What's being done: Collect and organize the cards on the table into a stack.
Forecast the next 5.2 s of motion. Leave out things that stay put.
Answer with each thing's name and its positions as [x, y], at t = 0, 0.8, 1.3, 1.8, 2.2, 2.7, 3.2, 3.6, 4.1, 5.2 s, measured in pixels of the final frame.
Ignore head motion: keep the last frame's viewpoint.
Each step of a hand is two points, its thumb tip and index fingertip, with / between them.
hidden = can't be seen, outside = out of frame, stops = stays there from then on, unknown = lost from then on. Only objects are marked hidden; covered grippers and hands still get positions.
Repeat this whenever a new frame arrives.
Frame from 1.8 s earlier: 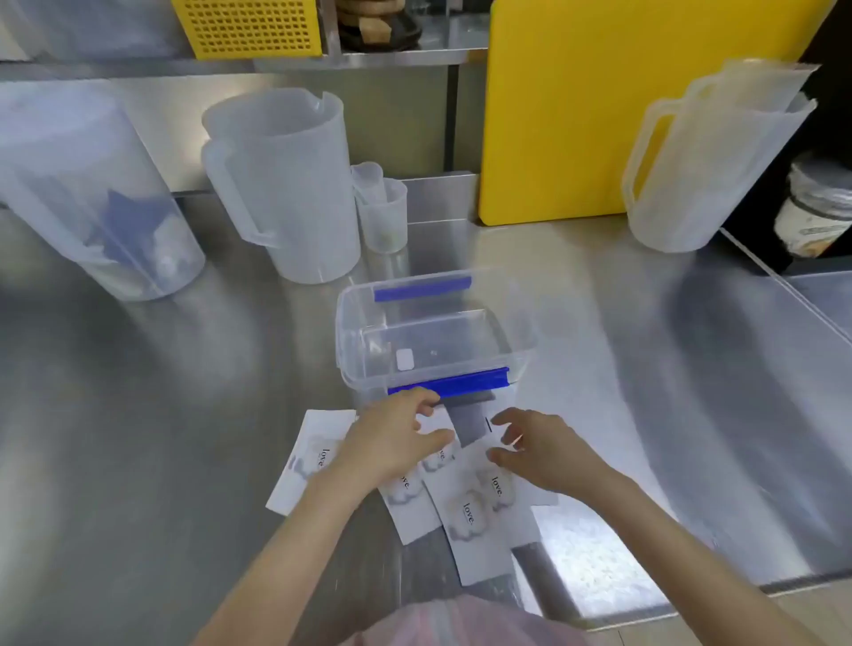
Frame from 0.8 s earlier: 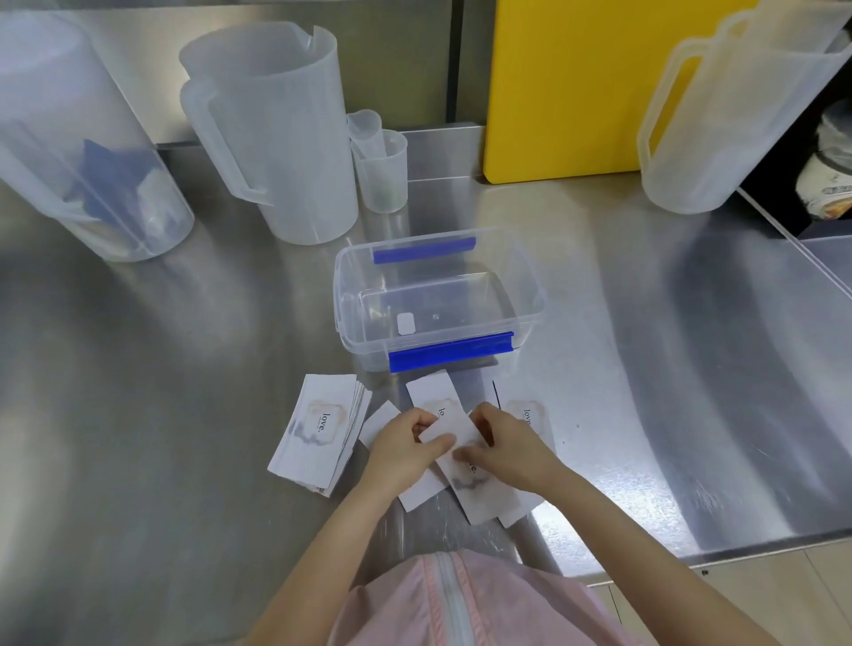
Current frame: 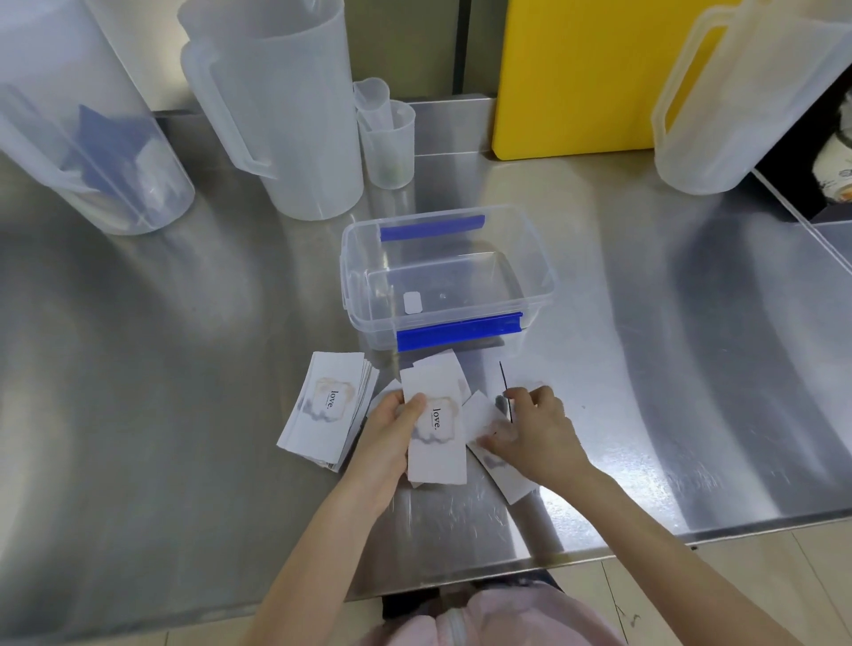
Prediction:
white "love" card: [498, 446] [476, 409] [450, 414] [445, 415] [436, 426] hidden hidden hidden hidden hidden
white "love" card: [532, 404] [532, 404] [532, 404] [528, 402] [497, 393] [426, 416] [385, 424] [377, 425] [379, 428] hidden
white "love" card: [446, 380] [446, 380] [446, 380] [446, 380] [446, 380] [444, 388] [443, 396] [458, 390] [416, 399] [347, 432]
white "love" card: [387, 410] [387, 410] [387, 410] [387, 410] [387, 410] [387, 410] [387, 410] [387, 410] [387, 410] [417, 420]
left hand: [422, 396]/[431, 390] [418, 400]/[426, 381] [427, 403]/[427, 380] [417, 404]/[419, 371] [415, 411]/[414, 378] [415, 405]/[413, 375] [371, 414]/[373, 381] [364, 416]/[366, 386] [372, 413]/[372, 383] [330, 424]/[336, 393]
right hand: [481, 437]/[506, 399] [469, 389]/[460, 379] [469, 383]/[465, 374] [511, 409]/[559, 391] [495, 387]/[509, 359] [425, 408]/[434, 389] [430, 404]/[470, 375] [450, 395]/[467, 382] [406, 405]/[426, 396] [407, 431]/[429, 414]

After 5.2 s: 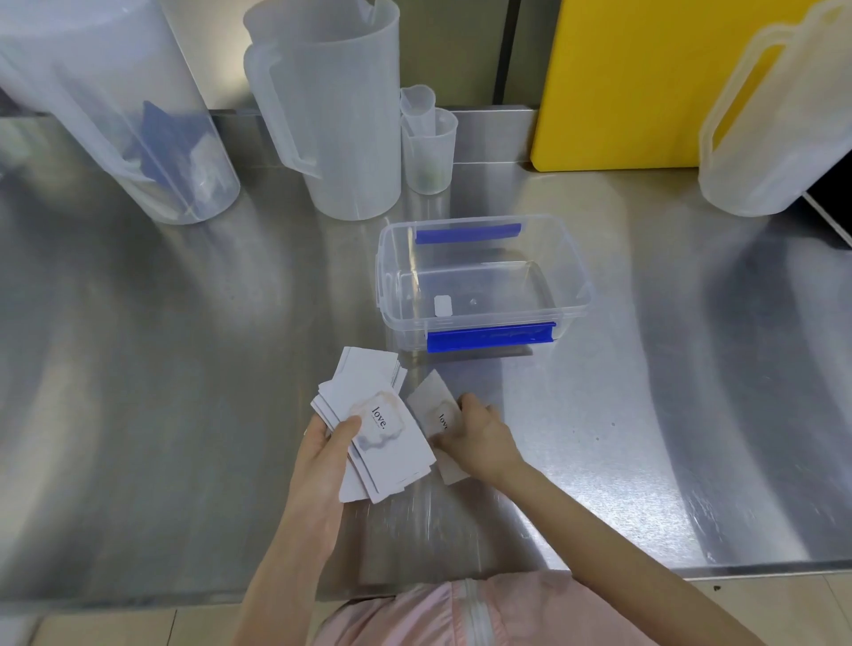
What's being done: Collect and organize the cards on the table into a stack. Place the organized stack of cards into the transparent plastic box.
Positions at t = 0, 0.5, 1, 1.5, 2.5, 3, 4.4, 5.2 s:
white "love" card: [441, 424] [436, 405] [432, 409] [495, 420] [479, 427] [492, 423] [361, 363] hidden
stack of white "love" cards: [362, 376] [362, 376] [362, 376] [362, 376] [362, 376] [362, 376] [362, 376] [341, 390]
left hand: [359, 418]/[365, 388] [388, 411]/[393, 384] [417, 400]/[419, 374] [465, 432]/[447, 395] [455, 432]/[442, 407] [455, 432]/[442, 402] [354, 334]/[346, 319] [358, 357]/[362, 377]
right hand: [430, 433]/[453, 418] [422, 406]/[436, 389] [433, 428]/[443, 403] [508, 414]/[497, 390] [501, 438]/[484, 402] [511, 428]/[521, 372] [383, 368]/[390, 363] [364, 393]/[382, 395]

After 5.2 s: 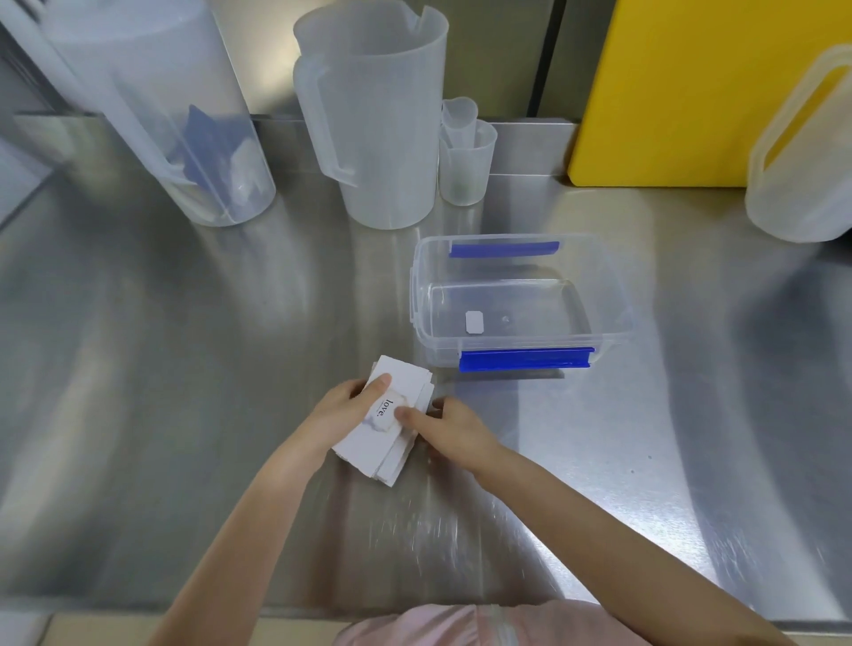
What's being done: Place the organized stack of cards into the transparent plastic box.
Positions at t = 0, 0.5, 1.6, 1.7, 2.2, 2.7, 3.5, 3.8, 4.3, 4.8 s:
stack of white "love" cards: [385, 418] [383, 443] [487, 444] [488, 445] [498, 440] [509, 439] [510, 437] [518, 435] [518, 401] [484, 234]
left hand: [391, 373]/[392, 392] [386, 398]/[387, 399] [486, 485]/[433, 382] [486, 483]/[437, 385] [491, 482]/[446, 394] [486, 480]/[455, 397] [487, 472]/[455, 396] [494, 471]/[470, 399] [493, 423]/[479, 347] [400, 255]/[402, 243]
right hand: [394, 409]/[411, 411] [400, 433]/[408, 403] [498, 475]/[474, 388] [490, 479]/[476, 387] [474, 436]/[475, 379] [580, 386]/[547, 376] [515, 468]/[531, 393] [517, 475]/[526, 390] [488, 425]/[475, 337] [475, 251]/[478, 256]

